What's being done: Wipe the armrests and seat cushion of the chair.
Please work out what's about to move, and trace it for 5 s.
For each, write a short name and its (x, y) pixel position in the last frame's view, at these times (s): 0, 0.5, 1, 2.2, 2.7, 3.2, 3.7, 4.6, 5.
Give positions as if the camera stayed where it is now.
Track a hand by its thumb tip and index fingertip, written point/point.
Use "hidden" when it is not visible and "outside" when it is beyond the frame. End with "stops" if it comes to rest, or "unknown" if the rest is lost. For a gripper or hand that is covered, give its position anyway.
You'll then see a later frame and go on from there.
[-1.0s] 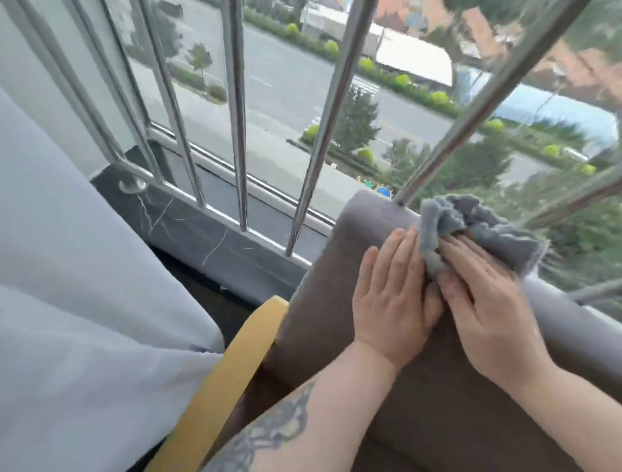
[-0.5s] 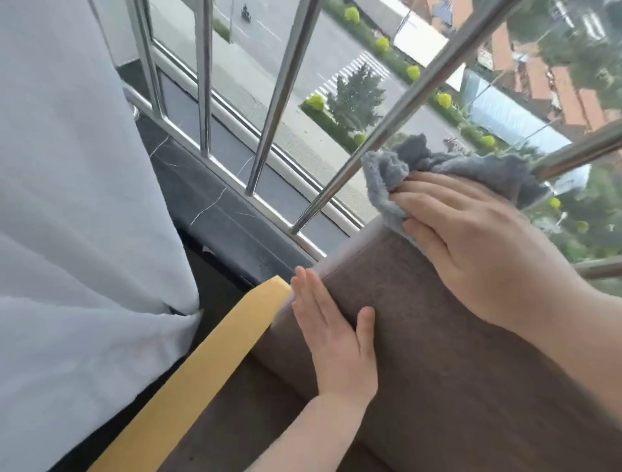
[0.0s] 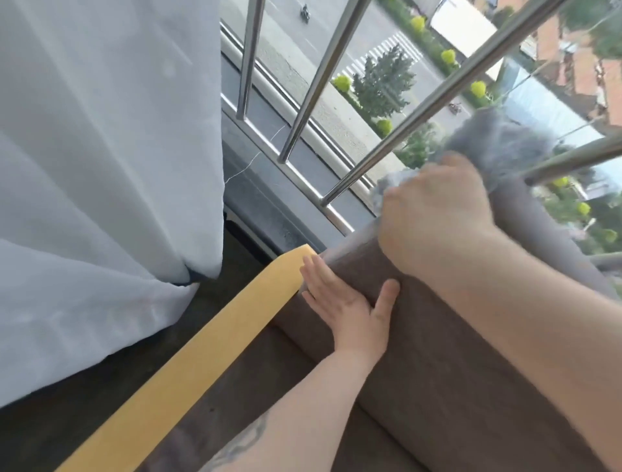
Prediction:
gray-blue cleaning cloth: (476, 154) (349, 219) (504, 170) (611, 347) (600, 327) (441, 301) outside (533, 443) (476, 414)
left hand: (387, 277)/(315, 250) (381, 274)/(307, 245) (405, 263)/(382, 209) (550, 336)/(614, 312) (458, 315)/(471, 261) (440, 318)/(434, 258) (491, 388)/(521, 346) (521, 416)/(569, 397) (455, 381)/(497, 366)
right hand: (377, 206)/(382, 217) (320, 254)/(338, 265) (465, 249)/(449, 203) (514, 372)/(553, 347) (530, 328)/(575, 292) (383, 332)/(400, 301) (549, 407)/(597, 394) (504, 463)/(526, 434) (445, 419)/(467, 406)

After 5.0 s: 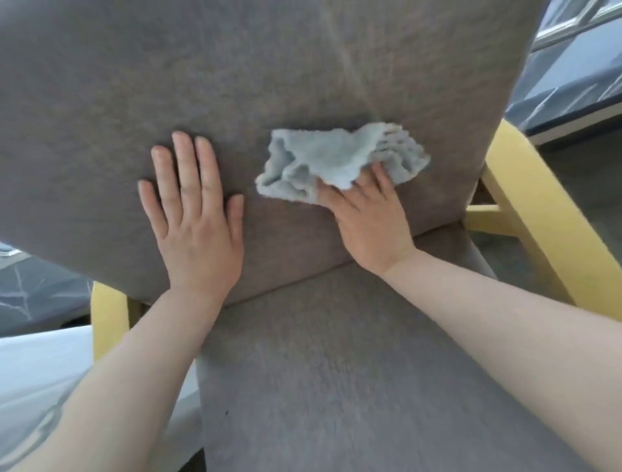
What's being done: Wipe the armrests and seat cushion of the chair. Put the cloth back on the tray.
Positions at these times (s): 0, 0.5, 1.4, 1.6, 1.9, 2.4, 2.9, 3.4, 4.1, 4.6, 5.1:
gray-blue cleaning cloth: (340, 161) (249, 209) (394, 228) (455, 222) (314, 341) (330, 355) (414, 424) (488, 419) outside hidden hidden
left hand: (234, 187)/(193, 137) (172, 268)/(143, 233) (315, 236)/(309, 190) (312, 253)/(310, 208) (301, 342)/(291, 307) (254, 468)/(230, 436) outside outside/(436, 450) outside unknown
right hand: (339, 198)/(318, 170) (244, 246)/(228, 220) (341, 247)/(374, 225) (427, 254)/(449, 225) (342, 365)/(317, 349) (365, 393)/(341, 367) outside/(398, 454) outside/(475, 439) outside unknown

